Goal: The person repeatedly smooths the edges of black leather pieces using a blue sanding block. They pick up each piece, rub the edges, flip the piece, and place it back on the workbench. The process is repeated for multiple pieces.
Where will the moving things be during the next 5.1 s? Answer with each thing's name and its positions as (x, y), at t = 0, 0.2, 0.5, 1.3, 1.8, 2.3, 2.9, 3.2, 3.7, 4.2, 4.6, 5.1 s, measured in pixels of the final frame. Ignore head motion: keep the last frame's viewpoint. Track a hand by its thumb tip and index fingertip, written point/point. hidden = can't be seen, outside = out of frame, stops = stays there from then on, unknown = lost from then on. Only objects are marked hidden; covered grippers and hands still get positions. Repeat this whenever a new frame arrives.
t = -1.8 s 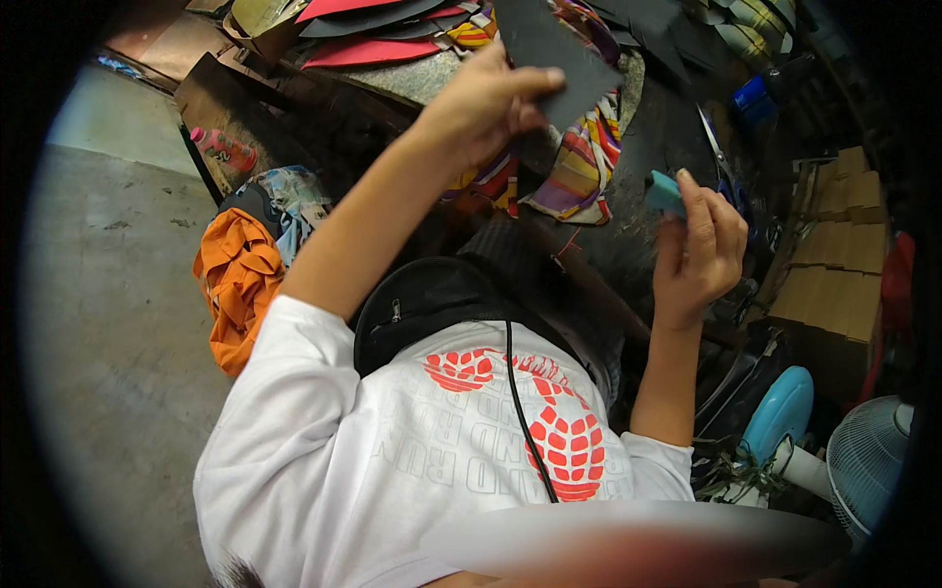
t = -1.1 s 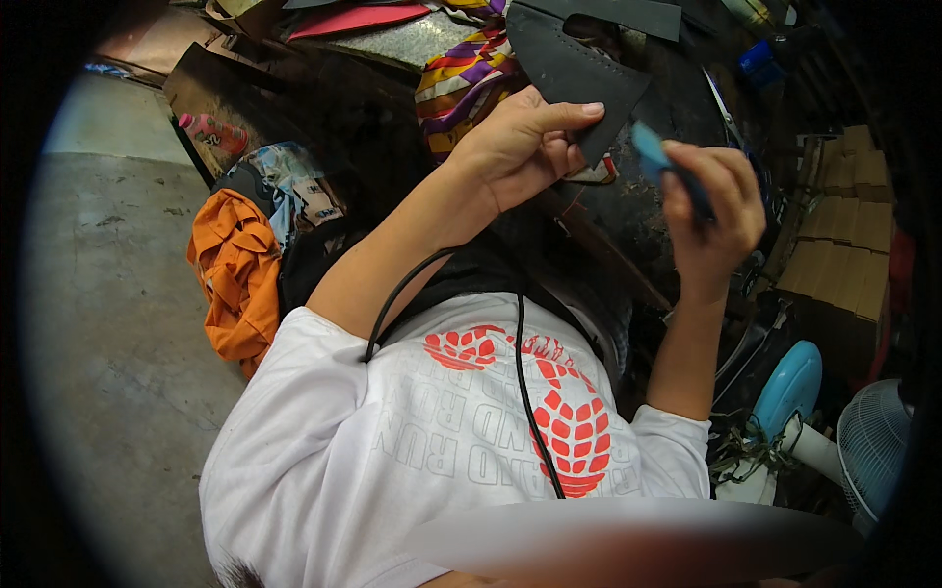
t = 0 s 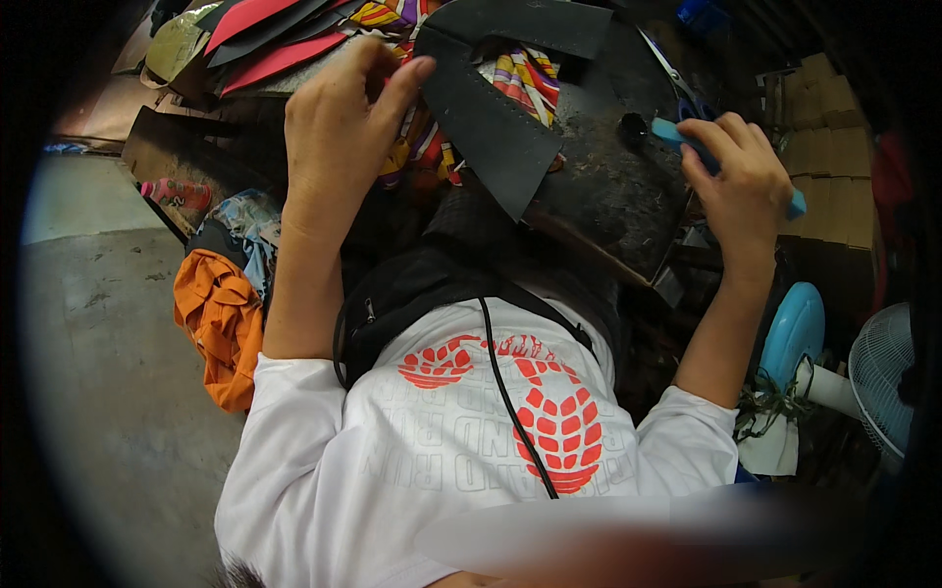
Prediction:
blue sanding block: (689, 143) (679, 142) (690, 140) (672, 64) (652, 98) (642, 119) (678, 145) (731, 109) (629, 39) (585, 78) (565, 100) (556, 71)
black U-shaped leather piece with red lining: (456, 41) (497, 109) (489, 134) (455, 99) (453, 112) (447, 96) (385, 103) (421, 113) (475, 160) (493, 157) (494, 147) (461, 68)
left hand: (435, 61)/(393, 72) (508, 25)/outside (539, 35)/outside outside/(578, 13) outside/(579, 12) outside outside (413, 23)/(432, 13) (491, 50)/(520, 52) (505, 42)/(536, 45) (504, 22)/(527, 28) (401, 44)/(457, 49)
right hand: (691, 147)/(692, 130) (673, 140)/(672, 123) (683, 138)/(681, 118) (661, 68)/(671, 50) (634, 100)/(652, 74) (635, 128)/(651, 103) (685, 135)/(689, 104) (735, 85)/(740, 69) (610, 50)/(626, 29) (586, 90)/(593, 60) (565, 139)/(562, 92) (571, 118)/(575, 76)

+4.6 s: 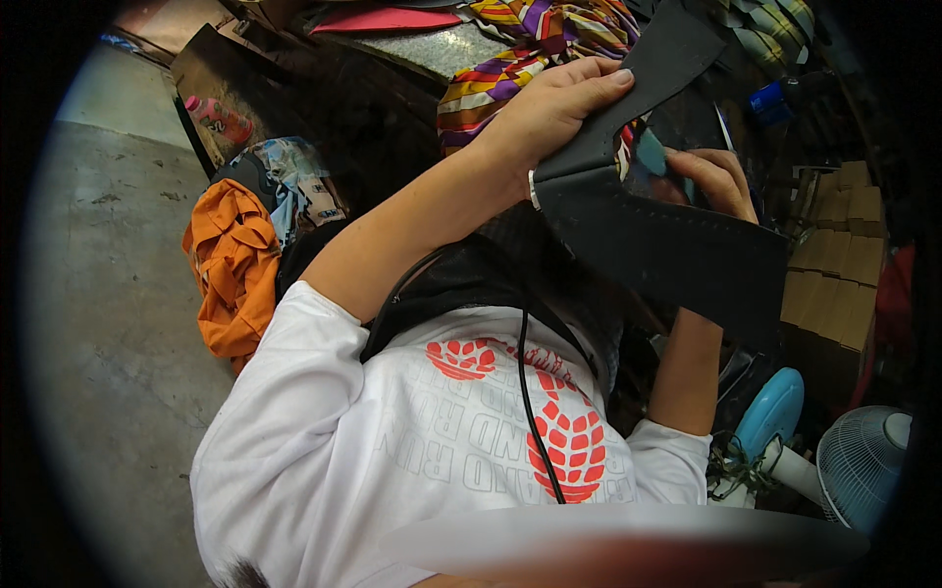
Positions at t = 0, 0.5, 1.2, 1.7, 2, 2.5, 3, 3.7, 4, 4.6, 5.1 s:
blue sanding block: (655, 156) (654, 128) (644, 139) (646, 146) (641, 137) (646, 137) (649, 143) (671, 138) (654, 124) stops
black U-shaped leather piece with red lining: (574, 173) (571, 93) (560, 118) (598, 97) (598, 84) (612, 82) (567, 53) (580, 16) (631, 20) (629, 5) outside
left hand: (624, 69)/(637, 79) (532, 52)/(569, 74) (549, 86)/(567, 71) (595, 57)/(614, 57) (600, 38)/(618, 37) (620, 34)/(638, 34) (524, 39)/(494, 21) (536, 61)/(555, 62) (559, 82)/(579, 79) (576, 75)/(591, 75) (569, 53)/(589, 60)
right hand: (643, 188)/(657, 149) (654, 173)/(668, 137) (642, 154)/(654, 133) (638, 154)/(647, 132) (638, 152)/(652, 131) (636, 147)/(644, 124) (650, 148)/(661, 130) (673, 144)/(687, 127) (663, 127)/(671, 113) (665, 134)/(667, 111) (656, 137)/(662, 114)

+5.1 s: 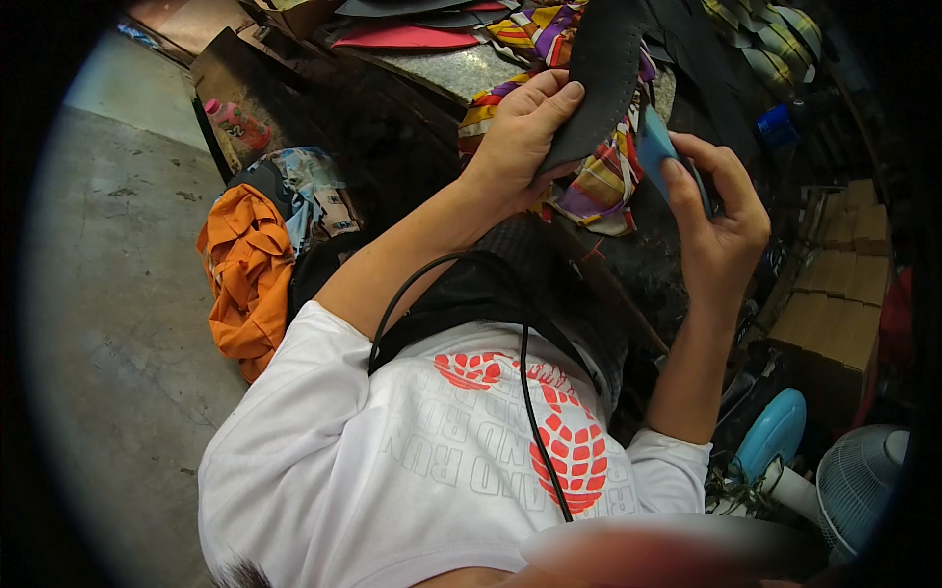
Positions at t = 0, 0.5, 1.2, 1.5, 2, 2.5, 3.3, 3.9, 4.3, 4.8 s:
blue sanding block: (661, 153) (647, 178) (722, 236) (725, 247) (719, 263) (711, 255) (703, 246) stops
black U-shaped leather piece with red lining: (615, 22) (622, 32) (626, 69) (632, 93) outside outside outside stops
black U-shaped leather piece marked 16: hidden hidden hidden hidden hidden hidden hidden outside outside (599, 56)
left hand: (581, 79)/(600, 85) (581, 76)/(594, 76) (562, 117)/(569, 116) (561, 91)/(579, 75) outside unknown
right hand: (662, 163)/(668, 140) (645, 184)/(649, 159) (727, 238)/(739, 225) (726, 250)/(741, 237) (721, 265)/(738, 252) (712, 257)/(731, 243) (701, 249)/(721, 235) (696, 241)/(714, 227) stops

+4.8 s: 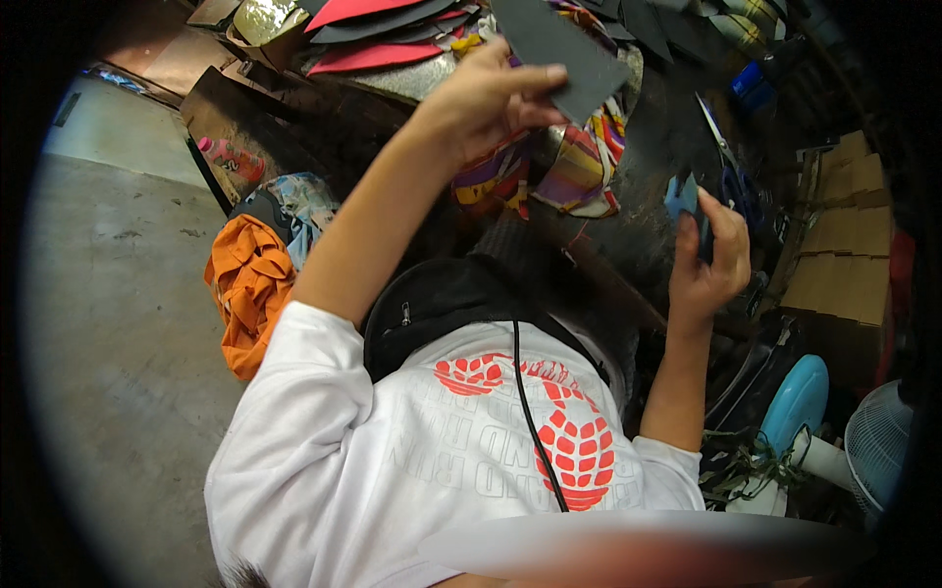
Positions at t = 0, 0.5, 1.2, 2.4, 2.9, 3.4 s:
blue sanding block: (686, 210) (631, 165) (630, 171) (718, 216) (737, 164) (705, 92)
black U-shaped leather piece marked 16: (556, 44) (529, 51) (525, 53) (531, 155) (510, 60) (516, 76)
left hand: (557, 71)/(555, 52) (560, 131)/(569, 113) (558, 133)/(567, 119) (597, 73)/(603, 35) (658, 31)/(633, 23) (655, 31)/(656, 43)
right hand: (684, 207)/(698, 192) (621, 174)/(631, 150) (628, 176)/(634, 153) (716, 213)/(714, 195) (743, 164)/(748, 147) (706, 98)/(713, 82)

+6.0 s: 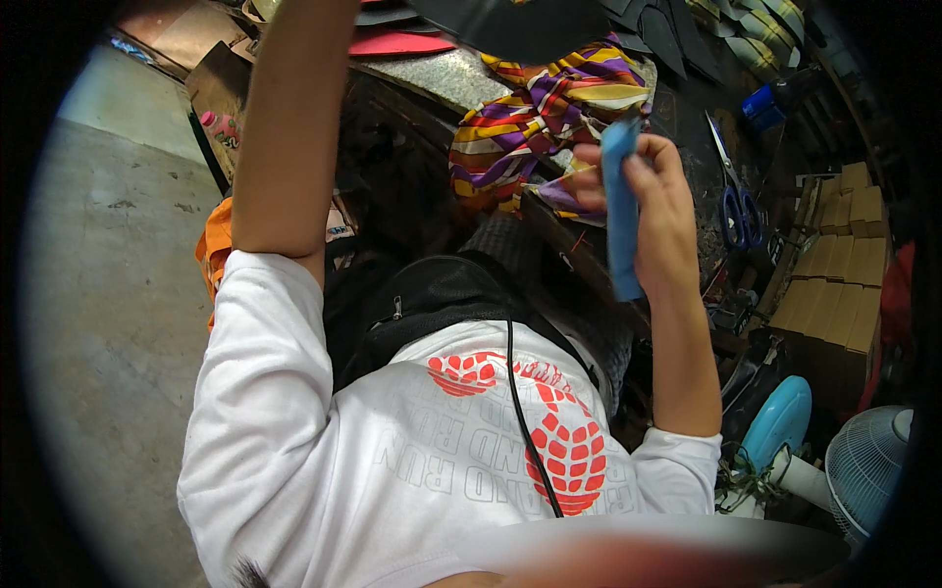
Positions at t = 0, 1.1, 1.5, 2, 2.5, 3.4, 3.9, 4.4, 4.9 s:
blue sanding block: (621, 206) (642, 123) (638, 119) (630, 130) (626, 137) (606, 124) (621, 137) (623, 143) (606, 129)
black U-shaped leather piece marked 16: hidden (523, 168) (507, 201) (498, 196) (531, 178) (563, 129) (566, 127) (574, 113) (576, 114)
right hand: (633, 155)/(623, 145) (643, 121)/(654, 104) (634, 128)/(648, 106) (629, 132)/(634, 111) (619, 155)/(622, 127) (612, 135)/(615, 111) (628, 145)/(617, 122) (613, 169)/(627, 117) (614, 164)/(617, 131)

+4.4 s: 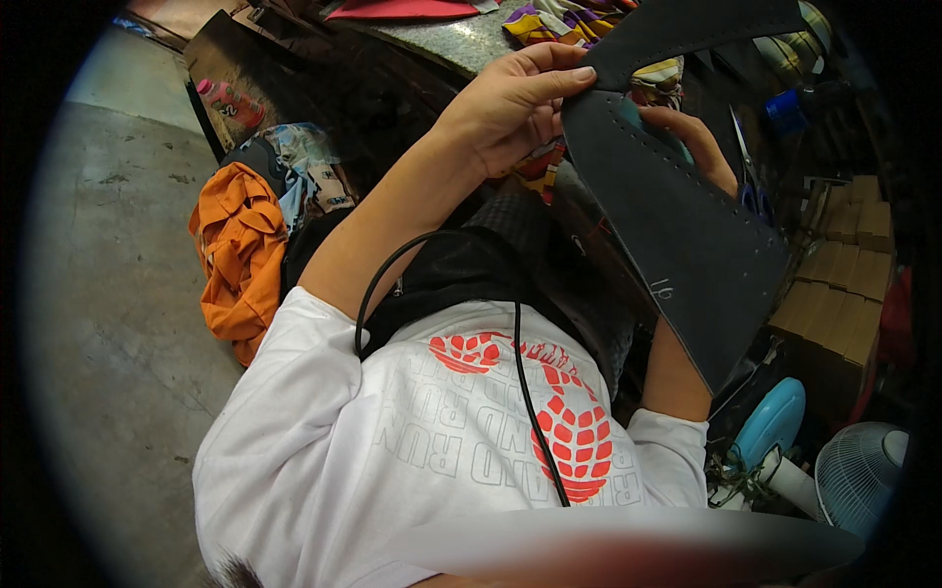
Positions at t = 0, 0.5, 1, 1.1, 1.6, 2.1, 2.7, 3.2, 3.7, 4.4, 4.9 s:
blue sanding block: (648, 126) (631, 110) (658, 101) (659, 100) (651, 122) (659, 131) (639, 148) (643, 136) (648, 194) (655, 123) (650, 140)
black U-shaped leather piece marked 16: (596, 91) (598, 92) (590, 64) (590, 69) (594, 43) (632, 36) (628, 24) (618, 2) outside (636, 23) (623, 13)
left hand: (581, 72)/(590, 56) (583, 71)/(594, 57) (581, 59)/(580, 52) (582, 80)/(582, 69) (565, 71)/(584, 70) (602, 53)/(615, 62) (596, 39)/(611, 47) (583, 12)/(600, 19) (573, 11)/(584, 15) (597, 31)/(614, 34) (588, 26)/(602, 28)
right hand: (635, 153)/(652, 100) (636, 147)/(643, 114) (650, 113)/(664, 89) (653, 111)/(665, 91) (660, 124)/(661, 100) (662, 128)/(659, 104) (645, 148)/(643, 119) (649, 153)/(647, 121) (655, 199)/(646, 159) (661, 140)/(662, 109) (658, 155)/(657, 121)

